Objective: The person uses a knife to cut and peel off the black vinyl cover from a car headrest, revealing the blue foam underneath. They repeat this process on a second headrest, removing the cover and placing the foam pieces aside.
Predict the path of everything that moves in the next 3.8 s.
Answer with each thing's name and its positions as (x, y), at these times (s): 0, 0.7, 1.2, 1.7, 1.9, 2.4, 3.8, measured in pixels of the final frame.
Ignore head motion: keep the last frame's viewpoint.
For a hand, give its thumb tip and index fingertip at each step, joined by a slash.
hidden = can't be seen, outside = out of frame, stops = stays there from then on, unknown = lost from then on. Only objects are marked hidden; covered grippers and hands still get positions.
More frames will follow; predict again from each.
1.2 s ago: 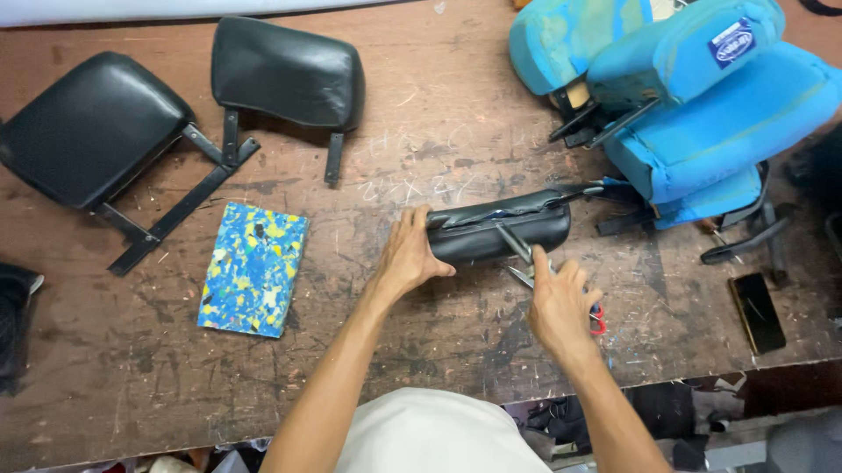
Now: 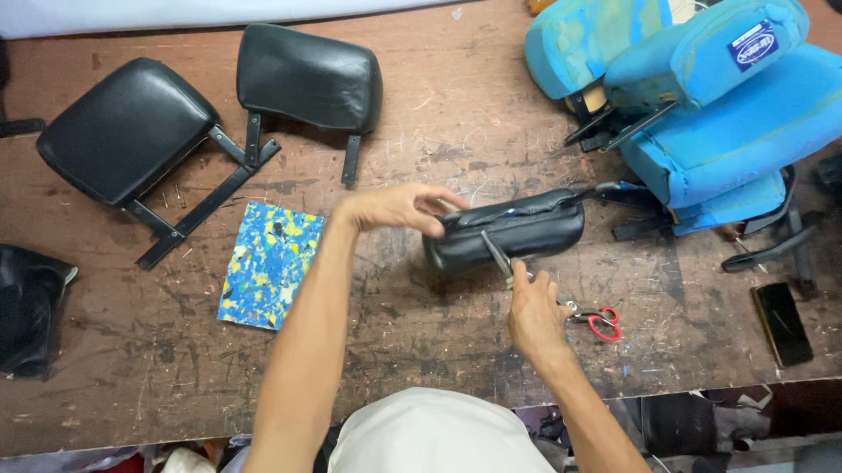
black vinyl headrest with slit seam: (504, 231) (503, 239) (499, 223) (435, 280) (419, 287) (415, 276) (417, 319)
knife with taped handle: (504, 264) (501, 278) (616, 238) (545, 289) (493, 337) (450, 340) (490, 341)
left hand: (448, 221)/(462, 201) (466, 205)/(469, 198) (461, 208)/(475, 197) (432, 232)/(445, 230) (390, 145)/(392, 137) (445, 272)/(395, 226) (454, 322)/(457, 299)
right hand: (521, 300)/(516, 265) (516, 314)/(513, 276) (582, 249)/(592, 233) (515, 314)/(521, 289) (471, 351)/(481, 323) (421, 381)/(436, 339) (496, 374)/(490, 335)

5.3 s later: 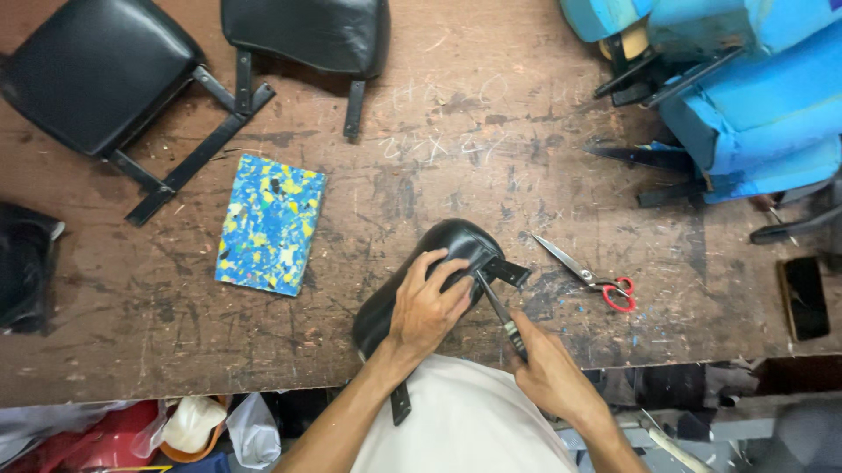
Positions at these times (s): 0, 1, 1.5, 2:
left hand: (465, 297)/(467, 280) (471, 298)/(461, 231) (478, 287)/(468, 222) (479, 296)/(467, 228)
right hand: (508, 350)/(506, 311) (510, 338)/(514, 306) (499, 338)/(505, 323) (499, 329)/(506, 309)

